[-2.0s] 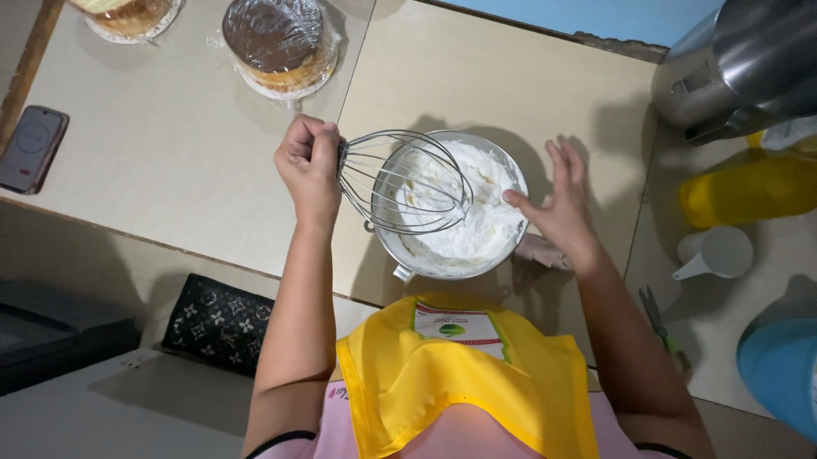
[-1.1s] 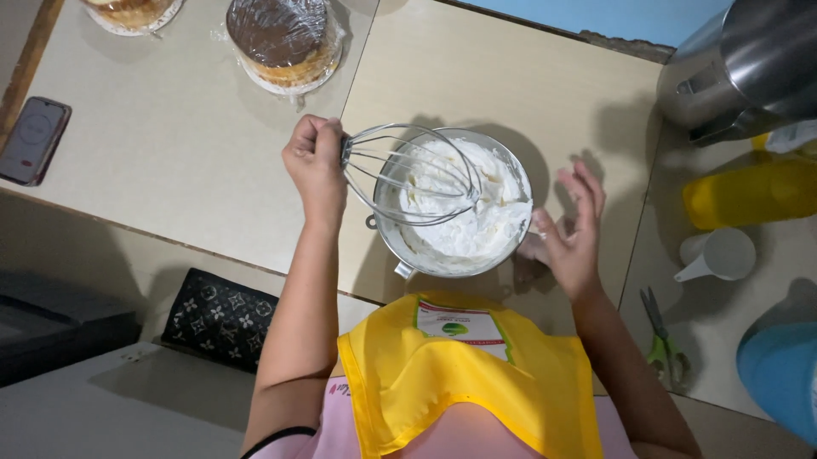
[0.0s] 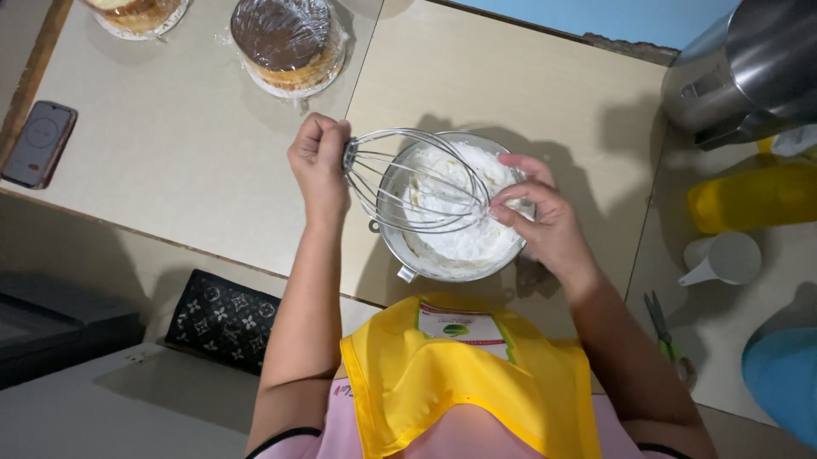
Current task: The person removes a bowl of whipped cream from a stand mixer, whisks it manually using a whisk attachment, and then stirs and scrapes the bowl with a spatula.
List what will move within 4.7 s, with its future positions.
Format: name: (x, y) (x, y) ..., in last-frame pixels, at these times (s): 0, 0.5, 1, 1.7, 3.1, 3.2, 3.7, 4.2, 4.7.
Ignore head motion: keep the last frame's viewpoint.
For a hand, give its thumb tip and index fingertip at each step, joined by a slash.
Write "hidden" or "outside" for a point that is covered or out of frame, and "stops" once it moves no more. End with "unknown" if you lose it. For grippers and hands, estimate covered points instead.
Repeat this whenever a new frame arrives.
wire whisk attachment: (417, 180) (414, 178) (419, 168) (418, 167) (415, 158) (410, 160) (406, 168) (409, 171) (395, 164)
left hand: (338, 122)/(338, 138) (338, 123)/(338, 140) (344, 122)/(345, 140) (342, 125)/(343, 144) (341, 138)/(344, 152) (338, 136)/(341, 152) (340, 133)/(342, 152) (338, 129)/(340, 147) (322, 136)/(324, 155)
right hand: (493, 209)/(492, 200) (506, 195)/(537, 143) (513, 216)/(565, 159) (486, 222)/(466, 188) (472, 215)/(488, 183) (501, 207)/(506, 168) (609, 144)/(526, 169) (566, 169)/(487, 185) (505, 247)/(497, 200)

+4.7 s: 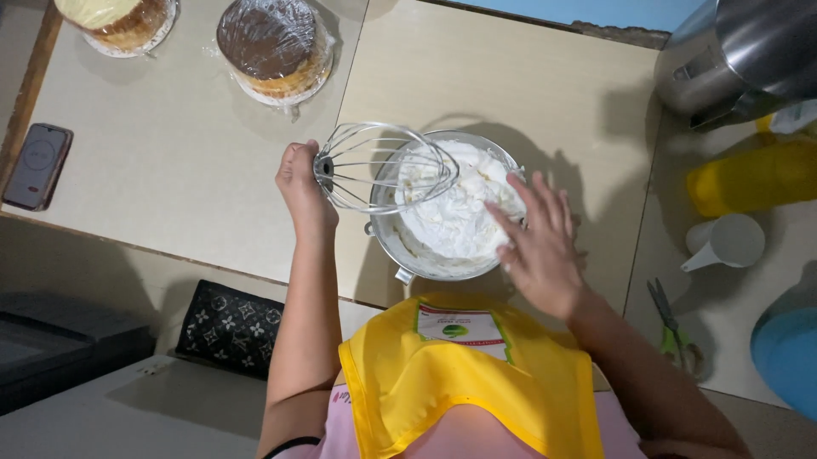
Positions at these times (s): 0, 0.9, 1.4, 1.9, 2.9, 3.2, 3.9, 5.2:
wire whisk attachment: (386, 168) (543, 77) (619, 21) (596, 65) (602, 71) stops
small pinkish-brown cloth: (553, 246) (553, 246) (593, 266) (594, 275) (573, 320) (473, 379) (300, 411) (537, 288)
left hand: (312, 144)/(315, 163) (463, 58)/(443, 80) (601, 52)/(566, 63) (569, 110)/(553, 108) (565, 324)/(568, 308) (455, 352)/(450, 360) (325, 373)/(353, 374) (479, 325)/(481, 297)
right hand: (499, 245)/(490, 198) (552, 271)/(569, 247) (569, 294)/(568, 270) (564, 301)/(563, 280) (568, 310)/(578, 291) (494, 352)/(489, 342) (341, 384)/(296, 360) (489, 299)/(516, 273)

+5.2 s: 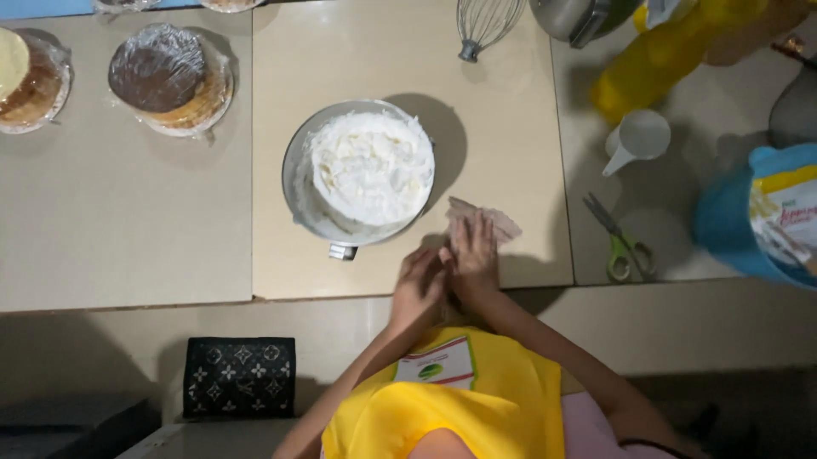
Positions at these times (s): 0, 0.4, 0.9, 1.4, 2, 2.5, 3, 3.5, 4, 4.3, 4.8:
steel mixing bowl of whipped cream: (359, 172) (359, 172) (360, 180) (335, 158) (340, 150) (344, 148) (356, 151) (338, 161) (339, 164) (335, 161) (342, 167)
small pinkish-brown cloth: (483, 223) (507, 112) (517, 136) (494, 197) (502, 194) stops
yellow spatula with wooden handle: (789, 249) (789, 249) (789, 249) (789, 249) (794, 257) (813, 248) (789, 191) (381, 109) (409, 117) (403, 186) (349, 105)
left hand: (440, 275)/(434, 248) (382, 278)/(321, 263) (372, 255)/(316, 238) (352, 233)/(299, 225) (346, 227)/(296, 202) (349, 228)/(296, 198) (356, 227)/(319, 203) (320, 236)/(266, 167) (323, 237)/(275, 167) (326, 239)/(267, 177) (337, 244)/(273, 189)
right hand: (443, 249)/(461, 217) (479, 124)/(504, 89) (496, 143)/(508, 107) (486, 192)/(485, 185) outside outside (790, 245)/(786, 245) (468, 121)/(416, 100) (477, 153)/(437, 110) (467, 187)/(461, 209) (399, 101)/(418, 117)

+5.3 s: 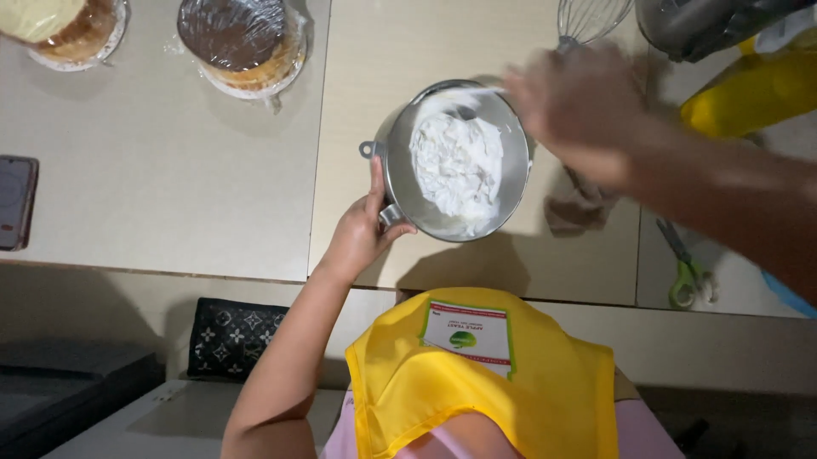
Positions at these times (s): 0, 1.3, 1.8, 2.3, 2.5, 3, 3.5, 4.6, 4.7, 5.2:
steel mixing bowl of whipped cream: (457, 161) (437, 130) (450, 129) (449, 137) (455, 137) (456, 137) (454, 133) (460, 126) stops
yellow spatula with wooden handle: (498, 93) (471, 165) (487, 151) (494, 129) (485, 169) (496, 166) (514, 126) (485, 83) (494, 113) (500, 77)
left hand: (417, 234)/(373, 162) (428, 216)/(355, 162) (442, 218)/(374, 162) (439, 221)/(370, 164) (443, 221)/(376, 162) (440, 220)/(375, 161) (434, 214)/(370, 149) (445, 212)/(382, 149) stops
right hand: (533, 105)/(547, 116) (499, 171)/(505, 187) (508, 154)/(521, 165) (521, 143)/(513, 137) (500, 171)/(519, 180) (510, 171)/(528, 184) (550, 153)/(557, 145) (532, 107)/(506, 100) (523, 141)/(513, 139) (550, 90)/(551, 96)

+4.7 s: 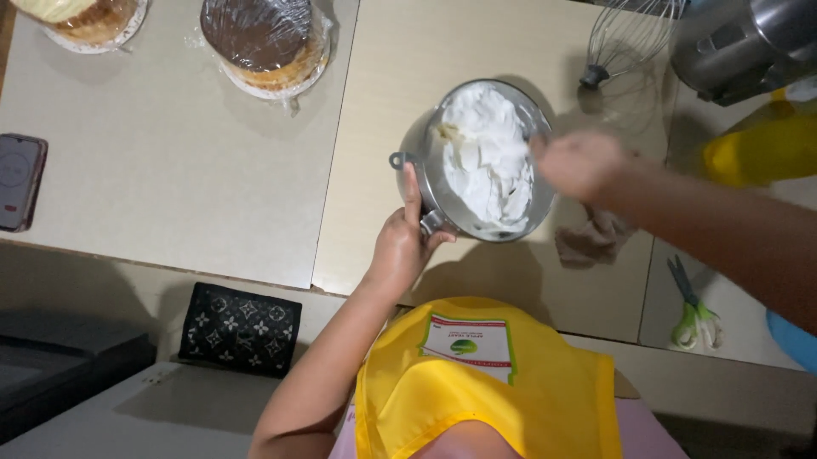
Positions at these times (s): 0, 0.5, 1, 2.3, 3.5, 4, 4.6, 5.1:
steel mixing bowl of whipped cream: (486, 161) (486, 159) (473, 147) (488, 161) (486, 154) (485, 156) (491, 163) (497, 172)
yellow spatula with wooden handle: (523, 148) (535, 116) (528, 132) (522, 99) (506, 132) (512, 201) (509, 197) (557, 139)
left hand: (460, 242)/(407, 172) (456, 242)/(403, 168) (454, 230)/(388, 171) (445, 230)/(409, 153) (449, 232)/(405, 145) (445, 231)/(403, 142) (451, 241)/(411, 154) (439, 230)/(427, 143)
right hand: (549, 177)/(537, 173) (584, 132)/(584, 138) (550, 152)/(544, 157) (569, 94)/(541, 71) (536, 184)/(526, 164) (523, 199)/(528, 206) (549, 131)/(544, 118) (593, 140)/(581, 134)

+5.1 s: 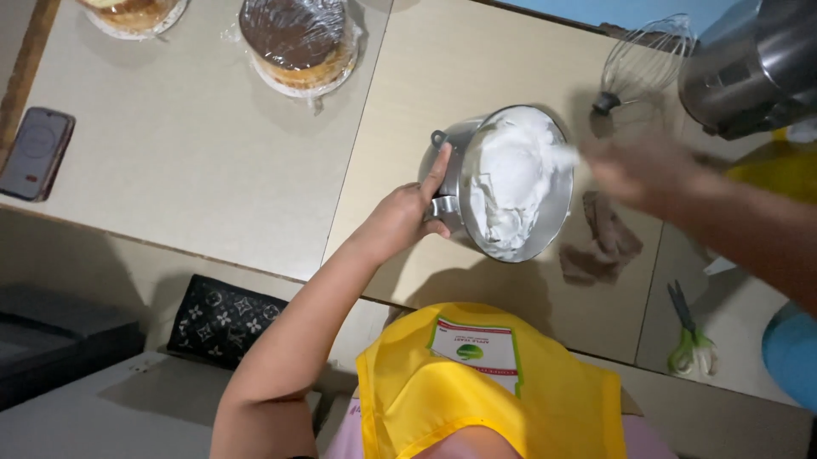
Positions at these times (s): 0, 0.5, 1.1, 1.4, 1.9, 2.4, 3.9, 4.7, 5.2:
steel mixing bowl of whipped cream: (509, 182) (493, 165) (499, 170) (497, 174) (507, 180) (482, 168) (499, 149) stops
yellow spatula with wooden handle: (568, 156) (534, 145) (529, 149) (520, 199) (559, 139) (520, 182) (551, 168) stops
left hand: (449, 235)/(445, 150) (460, 244)/(408, 169) (460, 250)/(417, 171) (456, 249)/(418, 166) (444, 232)/(439, 144) (459, 248)/(404, 176) (422, 157)/(425, 121) (423, 225)/(433, 191) (412, 237)/(414, 184)
right hand: (603, 158)/(591, 152) (542, 169)/(529, 171) (533, 189)/(542, 202) (545, 209)/(542, 218) (622, 146)/(595, 132) (542, 180)/(536, 199) (555, 272)/(543, 250) (554, 299)/(543, 275) (549, 302)/(541, 277)

